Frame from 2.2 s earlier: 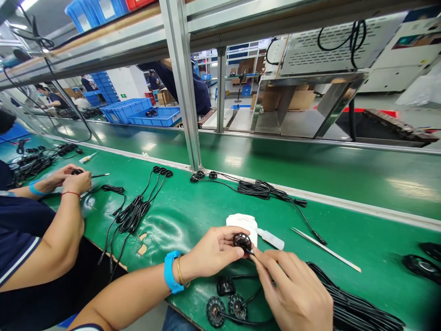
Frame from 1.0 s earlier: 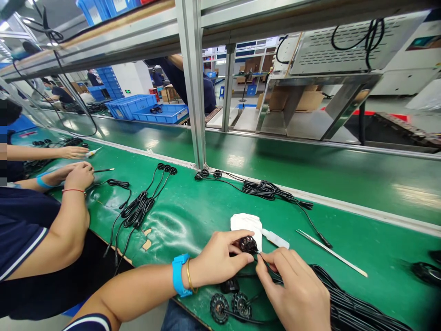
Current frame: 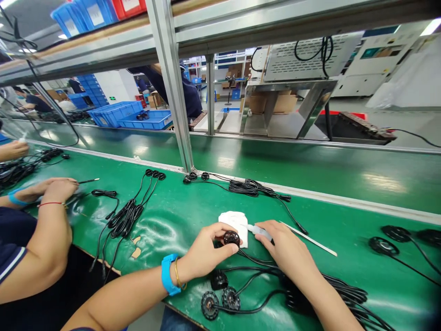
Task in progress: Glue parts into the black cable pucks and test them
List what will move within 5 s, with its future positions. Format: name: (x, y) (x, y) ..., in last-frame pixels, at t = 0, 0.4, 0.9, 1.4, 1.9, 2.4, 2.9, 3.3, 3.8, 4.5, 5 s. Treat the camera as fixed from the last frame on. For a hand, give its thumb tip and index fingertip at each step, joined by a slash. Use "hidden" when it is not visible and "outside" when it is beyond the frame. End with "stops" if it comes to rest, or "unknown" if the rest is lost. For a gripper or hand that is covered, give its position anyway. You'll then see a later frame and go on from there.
black puck with cable: (231, 239) (229, 236) (227, 233) (226, 230) (226, 231) (226, 233) (229, 236) (230, 237) (232, 238) (231, 242) (231, 234)
small white glue bottle: (262, 233) (276, 228) (276, 229) (289, 238) (278, 246) (284, 226) (262, 234) stops
left hand: (239, 249)/(239, 237) (238, 244)/(236, 234) (237, 241)/(233, 232) (235, 233)/(231, 226) (236, 234)/(232, 227) (236, 236)/(231, 229) (237, 243)/(234, 232) (238, 246)/(237, 233) (238, 248)/(241, 236) (233, 253)/(240, 242) (239, 244)/(237, 227)
right hand: (257, 232)/(257, 227) (267, 226)/(266, 224) (266, 228)/(267, 225) (279, 236)/(278, 234) (268, 245)/(267, 240) (277, 226)/(278, 222) (265, 234)/(262, 227) (245, 253)/(244, 249) (245, 252)/(247, 253) (245, 257)/(247, 258) (251, 248)/(248, 251)

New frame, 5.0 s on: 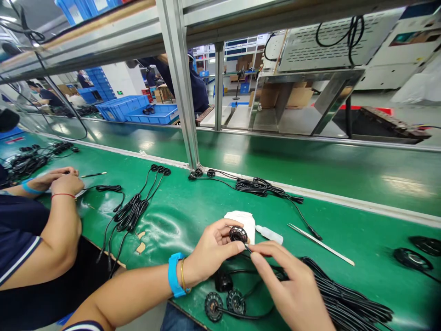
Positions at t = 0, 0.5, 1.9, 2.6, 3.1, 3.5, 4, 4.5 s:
black puck with cable: (238, 235) (236, 245) (237, 246) (238, 244) (238, 243) (235, 241) (240, 239) (236, 245)
long metal tweezers: (322, 245) (318, 242) (274, 275) (264, 281) (310, 273) (311, 239) (315, 244) (315, 244)
left hand: (247, 247)/(245, 228) (241, 257)/(246, 243) (241, 258)/(242, 254) (240, 257)/(240, 254) (242, 256)/(244, 249) (240, 254)/(243, 241) (241, 251)/(245, 234) (245, 251)/(253, 244)
right hand: (260, 252)/(256, 254) (323, 246)/(338, 254) (255, 264)/(254, 263) (251, 264)/(248, 264) (280, 253)/(281, 252) (313, 238)/(316, 233) (257, 257)/(257, 259) (254, 262)/(255, 266)

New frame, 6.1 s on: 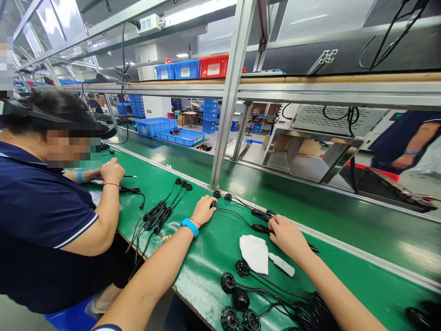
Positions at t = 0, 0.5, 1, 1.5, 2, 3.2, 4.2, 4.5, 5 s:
black puck with cable: (213, 204) (234, 217) (258, 243) (260, 247) (259, 253) (260, 254) (263, 256) (264, 254) (259, 257)
left hand: (215, 208)/(218, 202) (242, 220)/(241, 215) (261, 249)/(267, 239) (259, 242)/(264, 244) (259, 240)/(266, 260) (261, 246)/(266, 258) (266, 256)/(269, 255) (269, 263)/(269, 255) (259, 266)/(265, 260)
right hand: (273, 231)/(273, 230) (339, 247)/(332, 242) (317, 314)/(318, 292) (275, 269)/(268, 256) (277, 273)/(273, 266) (276, 273)/(272, 267) (273, 270)/(272, 277) (272, 269)/(270, 277) (266, 272)/(266, 278)

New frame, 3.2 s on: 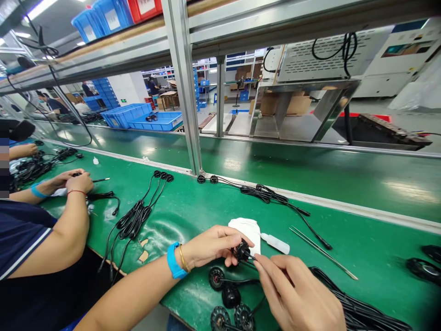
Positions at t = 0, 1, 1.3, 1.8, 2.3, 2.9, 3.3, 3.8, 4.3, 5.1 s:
left hand: (244, 237)/(254, 246) (251, 247)/(257, 242) (255, 255)/(257, 242) (247, 256)/(254, 247) (246, 256)/(252, 249) (247, 248)/(253, 233) (251, 247)/(254, 234) (251, 246)/(253, 233) (248, 251)/(255, 235) (251, 249)/(254, 234)
right hand: (263, 267)/(259, 259) (260, 265)/(260, 270) (258, 263)/(258, 270) (253, 267)/(254, 270) (253, 268)/(252, 267) (257, 263)/(256, 267) (258, 262)/(256, 261) (259, 261)/(258, 262) (260, 262)/(259, 260) (260, 260)/(259, 256)

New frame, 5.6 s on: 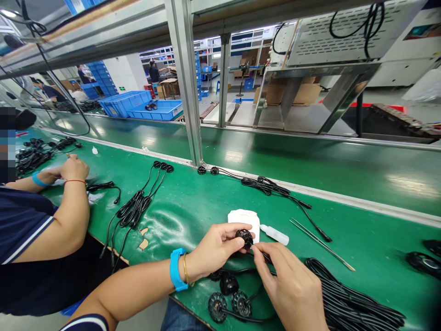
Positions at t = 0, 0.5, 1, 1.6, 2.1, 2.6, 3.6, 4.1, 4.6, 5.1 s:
small white glue bottle: (276, 234) (276, 234) (276, 234) (284, 234) (289, 234) (311, 237) (314, 240) (275, 236) (275, 228) (275, 228)
left hand: (253, 241)/(254, 227) (253, 243)/(254, 229) (255, 255)/(252, 235) (250, 257)/(250, 240) (251, 258)/(247, 241) (248, 244)/(241, 227) (248, 244)/(240, 229) (254, 259)/(250, 238) (254, 257)/(252, 237) (254, 252)/(252, 236)
right hand: (258, 250)/(256, 249) (260, 254)/(260, 252) (257, 256)/(258, 255) (277, 231)/(276, 228) (277, 231)/(278, 227) (297, 231)/(291, 231) (298, 236)/(296, 234) (275, 233)/(276, 226) (261, 267)/(261, 264) (261, 261)/(261, 259)

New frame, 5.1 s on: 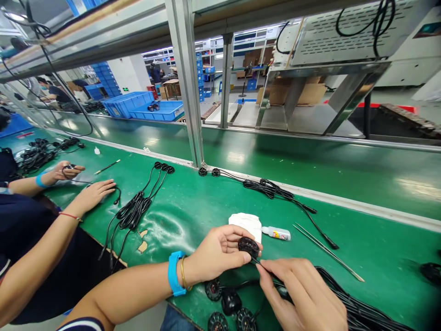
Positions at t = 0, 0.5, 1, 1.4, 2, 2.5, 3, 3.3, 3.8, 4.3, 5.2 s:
black puck with cable: (248, 247) (246, 253) (246, 268) (247, 267) (240, 238) (240, 241) stops
long metal tweezers: (329, 252) (329, 252) (329, 252) (329, 252) (328, 249) (327, 273) (284, 282) (281, 281) (288, 279) (280, 273) (278, 280)
left hand: (255, 260)/(254, 242) (251, 269)/(253, 248) (249, 276)/(255, 266) (255, 285)/(265, 268) (248, 251)/(248, 233) (249, 254)/(251, 239) (247, 253)/(251, 244) (245, 256)/(248, 252) (246, 254)/(248, 250) (247, 258)/(246, 255) (246, 255)/(251, 246)
right hand: (263, 269)/(263, 267) (262, 274)/(266, 280) (266, 282)/(268, 293) (264, 282)/(270, 294) (326, 248)/(327, 250) (293, 259)/(300, 257) (266, 268)/(261, 262) (260, 262)/(255, 258) (267, 262)/(264, 258) (261, 260)/(256, 255) (262, 261)/(253, 257)

